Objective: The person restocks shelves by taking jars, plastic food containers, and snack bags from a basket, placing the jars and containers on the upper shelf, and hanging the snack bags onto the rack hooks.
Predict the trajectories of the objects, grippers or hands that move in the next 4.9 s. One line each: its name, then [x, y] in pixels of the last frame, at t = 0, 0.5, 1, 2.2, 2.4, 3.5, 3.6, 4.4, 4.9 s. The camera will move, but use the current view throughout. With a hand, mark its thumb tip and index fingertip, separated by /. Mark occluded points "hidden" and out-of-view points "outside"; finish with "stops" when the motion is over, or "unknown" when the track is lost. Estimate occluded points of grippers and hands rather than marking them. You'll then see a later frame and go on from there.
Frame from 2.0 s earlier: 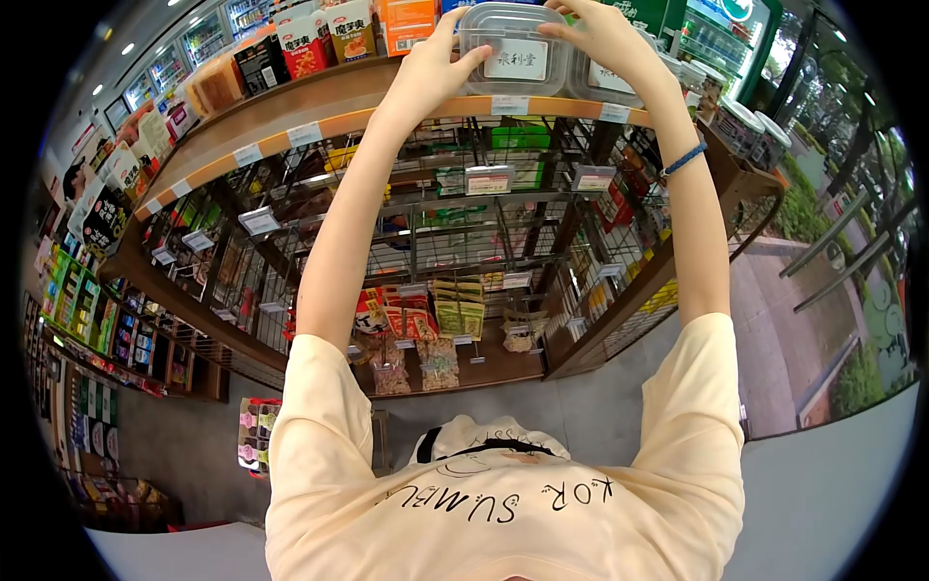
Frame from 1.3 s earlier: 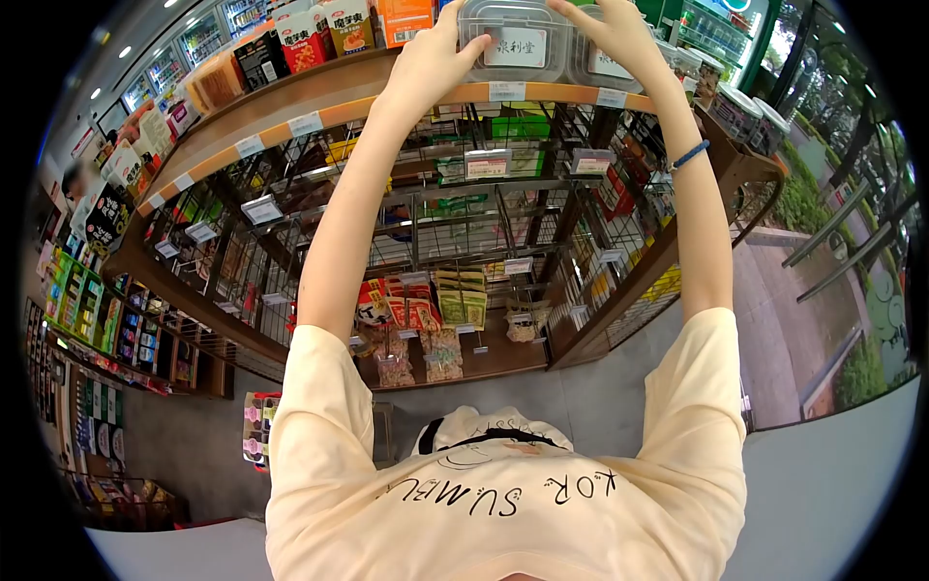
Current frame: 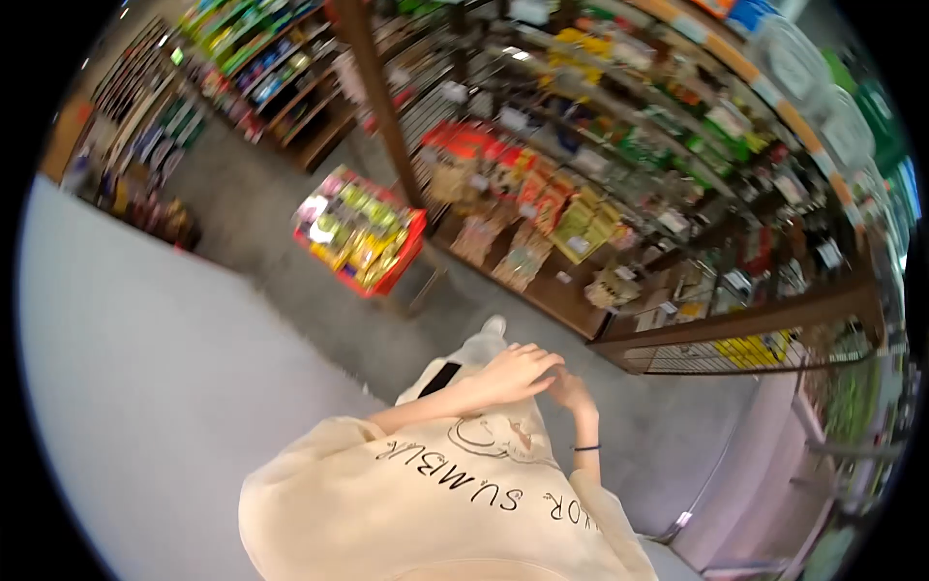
clear dried fruit container with green label: [383, 224] [383, 224] [383, 224] [383, 224] [383, 224] [387, 223] [386, 223] [370, 246] [371, 249]
left hand: [550, 376]/[558, 356] [486, 397]/[488, 381] [389, 340]/[391, 319] [345, 253]/[351, 252] [349, 239]/[358, 240] [366, 229]/[379, 225] [366, 229]/[379, 225] [348, 251]/[355, 247] [338, 252]/[346, 244]
right hand: [546, 380]/[553, 367] [484, 376]/[484, 358] [422, 341]/[428, 328] [380, 261]/[382, 245] [394, 225]/[401, 215] [393, 215]/[400, 207] [392, 216]/[400, 207] [373, 244]/[390, 229] [380, 256]/[400, 243]

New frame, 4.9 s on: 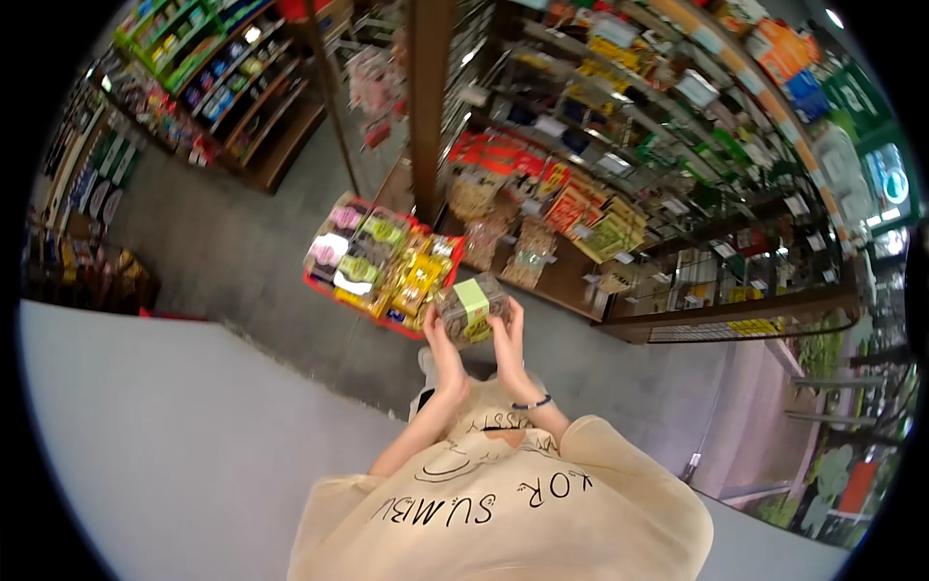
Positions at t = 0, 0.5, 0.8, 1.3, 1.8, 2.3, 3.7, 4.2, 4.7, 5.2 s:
clear dried fruit container with green label: [473, 309] [634, 311] [725, 325] [840, 300] [881, 217] [861, 130] [787, 76] [781, 76] [789, 80] [789, 80]
left hand: [437, 321]/[434, 306] [602, 324]/[591, 289] [712, 348]/[701, 302] [840, 324]/[840, 261] [877, 206]/[860, 148] [862, 117]/[842, 71] [786, 81]/[773, 66] [780, 81]/[768, 65] [816, 87]/[824, 64] [701, 309]/[707, 288]
right hand: [491, 317]/[503, 297] [642, 334]/[657, 307] [709, 354]/[733, 325] [801, 343]/[834, 313] [854, 263]/[885, 245] [859, 157]/[872, 136] [784, 66]/[803, 88] [780, 61]/[803, 96] [809, 85]/[814, 80] [724, 311]/[720, 272]

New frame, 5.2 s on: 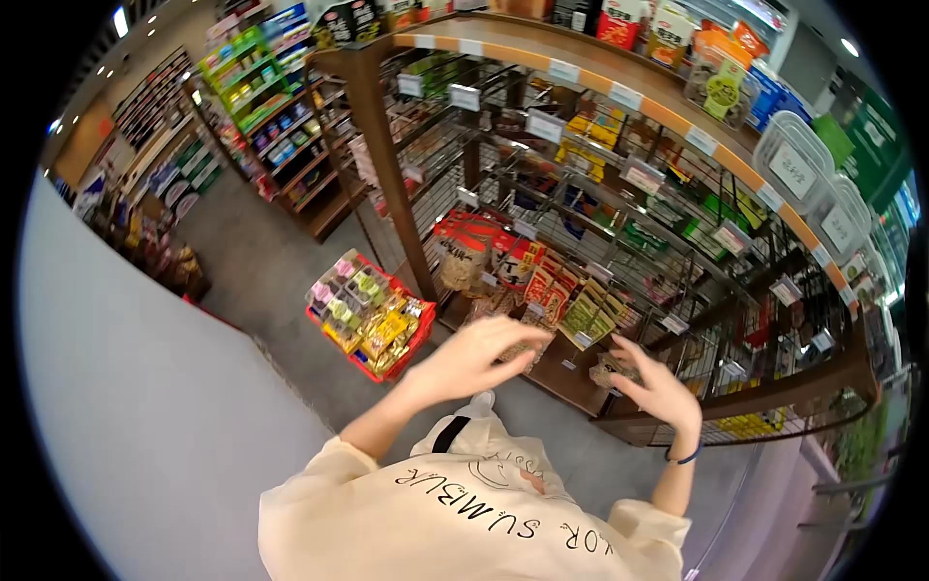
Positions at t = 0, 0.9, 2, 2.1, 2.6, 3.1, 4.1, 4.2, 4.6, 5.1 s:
clear dried fruit container with green label: [341, 312] [341, 312] [341, 312] [341, 312] [342, 311] [340, 311] [319, 310] [310, 300] [308, 273] [374, 294]
left hand: [530, 361]/[546, 339] [465, 467]/[467, 440] [337, 356]/[333, 344] [333, 340]/[333, 336] [322, 320]/[329, 326] [324, 312]/[328, 318] [309, 312]/[303, 314] [304, 307]/[296, 306] [296, 291]/[281, 273] [335, 319]/[330, 273]
right hand: [614, 382]/[620, 337] [501, 454]/[512, 432] [359, 359]/[366, 347] [362, 346]/[367, 338] [363, 321]/[370, 314] [362, 326]/[366, 310] [344, 324]/[348, 308] [333, 314]/[340, 296] [328, 313]/[351, 273] [391, 349]/[437, 305]

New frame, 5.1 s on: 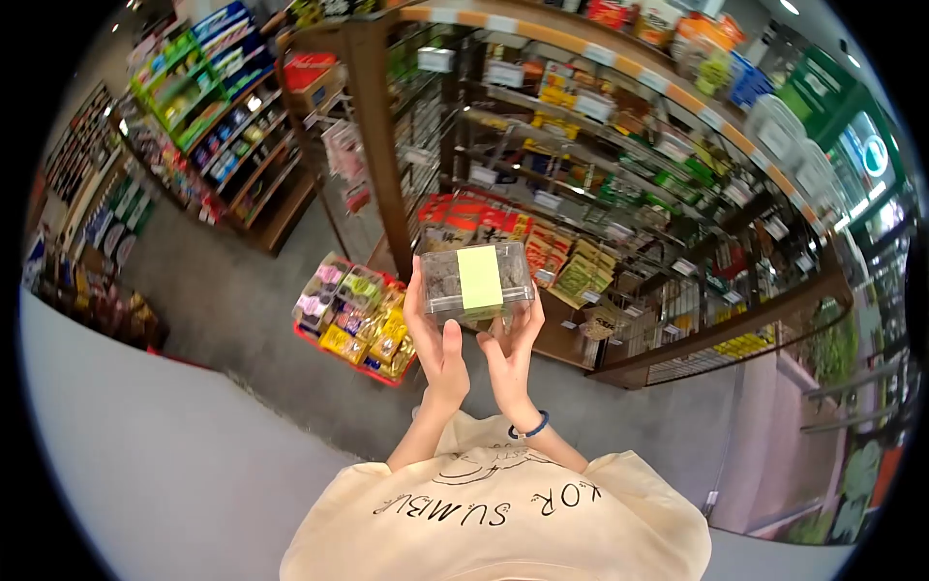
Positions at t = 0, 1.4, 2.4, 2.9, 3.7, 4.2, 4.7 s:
clear dried fruit container with green label: [478, 283] [792, 115] [718, 78] stops
left hand: [452, 321]/[413, 270] [791, 108]/[771, 55] [728, 52]/[692, 31] [727, 55]/[692, 31] [724, 67]/[687, 34] [727, 93]/[722, 72] [536, 369]/[540, 365]
right hand: [480, 341]/[529, 283] [785, 151]/[809, 137] [708, 62]/[743, 81] [699, 62]/[749, 82] [709, 67]/[755, 83] [733, 195]/[724, 166] [601, 437]/[600, 427]

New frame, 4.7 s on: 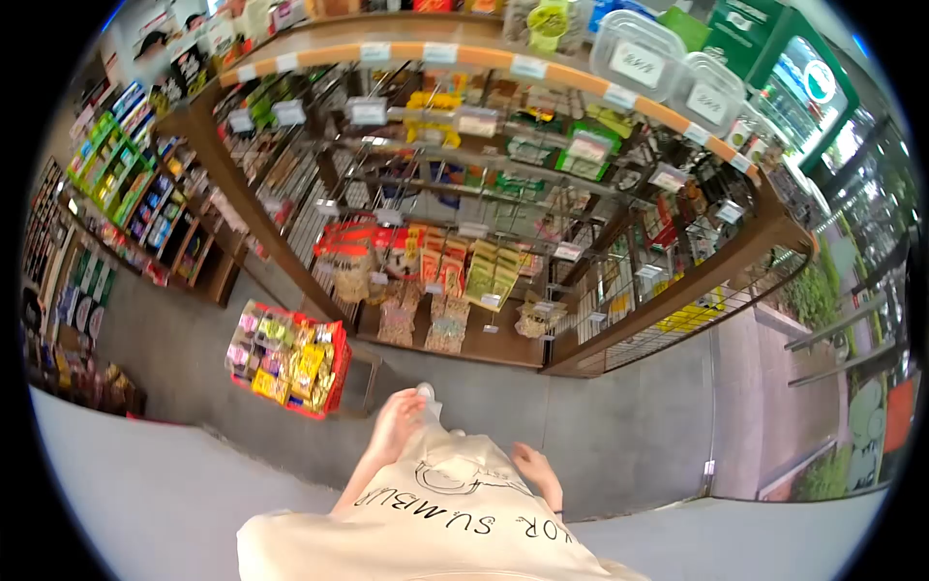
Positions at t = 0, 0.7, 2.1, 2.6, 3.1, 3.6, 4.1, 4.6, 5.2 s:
clear dried fruit container with green label: [274, 330] [274, 330] [274, 330] [274, 330] [275, 331] [273, 313] [275, 292] [334, 280] [459, 268]
left hand: [406, 394]/[415, 388] [424, 449]/[428, 433] [256, 344]/[262, 344] [265, 340]/[260, 353] [271, 333]/[269, 344] [271, 323]/[254, 320] [273, 315]/[249, 293] [330, 312]/[297, 272] [448, 326]/[384, 243]
right hand: [517, 450]/[518, 438] [433, 444]/[427, 431] [288, 356]/[287, 337] [279, 324]/[283, 306] [275, 327]/[278, 308] [282, 327]/[292, 298] [276, 325]/[301, 288] [326, 329]/[377, 287] [445, 334]/[531, 286]

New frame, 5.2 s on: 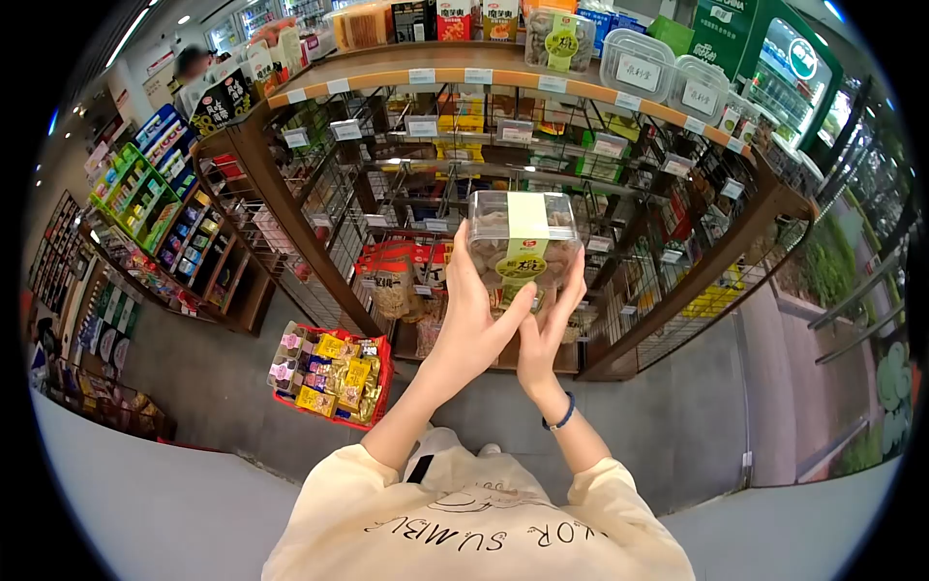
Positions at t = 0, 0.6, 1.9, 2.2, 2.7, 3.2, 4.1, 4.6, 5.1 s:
clear dried fruit container with green label: [524, 241] [595, 134] [553, 28] [560, 41] [562, 45] [565, 46] [561, 47] [561, 47] hidden
left hand: [520, 288]/[463, 222] [595, 186]/[540, 94] [543, 18]/[531, 6] [551, 27]/[540, 24] [556, 39]/[539, 33] [566, 49]/[528, 23] [520, 210]/[531, 164] [445, 435]/[449, 425] [497, 460]/[485, 435]
right hand: [517, 297]/[582, 252] [594, 194]/[645, 144] [567, 47]/[599, 20] [567, 51]/[597, 33] [569, 50]/[583, 36] [574, 58]/[606, 40] [578, 241]/[558, 236] [555, 436]/[560, 431] [493, 447]/[494, 439]

